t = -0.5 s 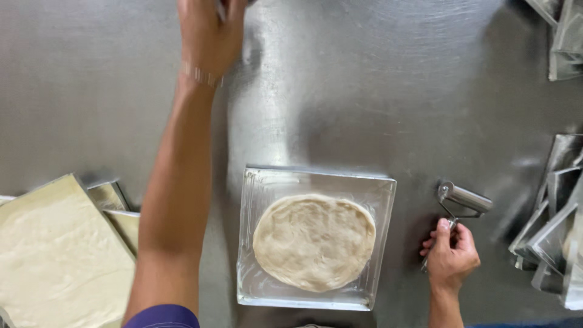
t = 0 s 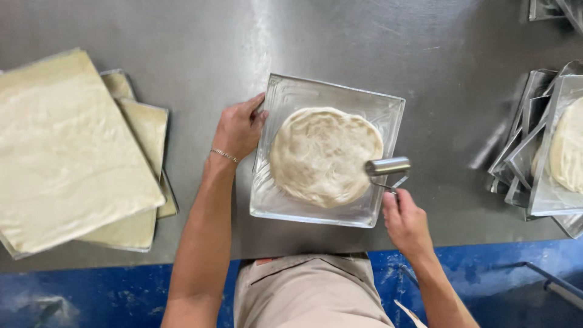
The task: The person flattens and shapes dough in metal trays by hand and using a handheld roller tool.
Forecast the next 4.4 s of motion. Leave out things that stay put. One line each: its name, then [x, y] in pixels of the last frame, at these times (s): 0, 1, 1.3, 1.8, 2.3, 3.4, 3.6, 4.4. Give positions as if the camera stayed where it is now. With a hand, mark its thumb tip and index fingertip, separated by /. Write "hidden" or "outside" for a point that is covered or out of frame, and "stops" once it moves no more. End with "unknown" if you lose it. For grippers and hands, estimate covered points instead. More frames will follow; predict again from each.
metal hand roller: [388, 173] [375, 185] [366, 203] [346, 189] [336, 225] [371, 203] [359, 220] [349, 235]
square metal tray: [327, 151] [341, 149] [343, 147] [350, 142] [356, 160] [368, 159] [375, 157] [375, 162]
flattened piece of dough: [326, 157] [346, 151] [352, 146] [361, 142] [364, 163] [383, 153] [388, 151] [385, 159]
left hand: [266, 111]/[264, 91] [268, 117]/[260, 91] [272, 122]/[258, 92] [278, 130]/[260, 100] [284, 145]/[268, 115] [300, 155]/[280, 121] [306, 152]/[287, 118] [306, 153]/[289, 115]
right hand: [391, 190]/[389, 192] [381, 216]/[397, 220] [365, 230]/[374, 224] [347, 226]/[354, 222] [342, 234]/[347, 229] [374, 239]/[381, 236] [367, 241]/[370, 225] [371, 247]/[374, 243]

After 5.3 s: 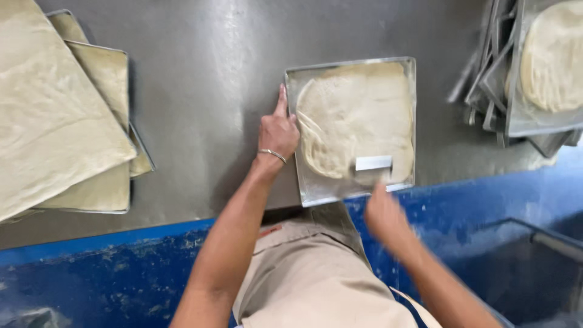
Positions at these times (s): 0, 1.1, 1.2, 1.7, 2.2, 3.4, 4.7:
metal hand roller: [374, 168] [347, 197] [343, 187] [344, 149] [400, 173] [383, 141] [350, 160]
square metal tray: [353, 129] [368, 127] [362, 132] [367, 129] [360, 139] [375, 124] [386, 132]
flattened piece of dough: [355, 123] [370, 127] [366, 131] [371, 129] [360, 141] [376, 125] [384, 133]
left hand: [295, 120]/[281, 88] [302, 117]/[285, 78] [302, 121]/[286, 84] [307, 116]/[291, 79] [292, 163]/[267, 135] [319, 128]/[308, 91] [327, 65]/[322, 52]
right hand: [382, 187]/[386, 177] [358, 213]/[358, 201] [360, 204]/[358, 193] [356, 195]/[356, 190] [391, 195]/[396, 200] [381, 183]/[387, 177] [358, 190]/[363, 177]

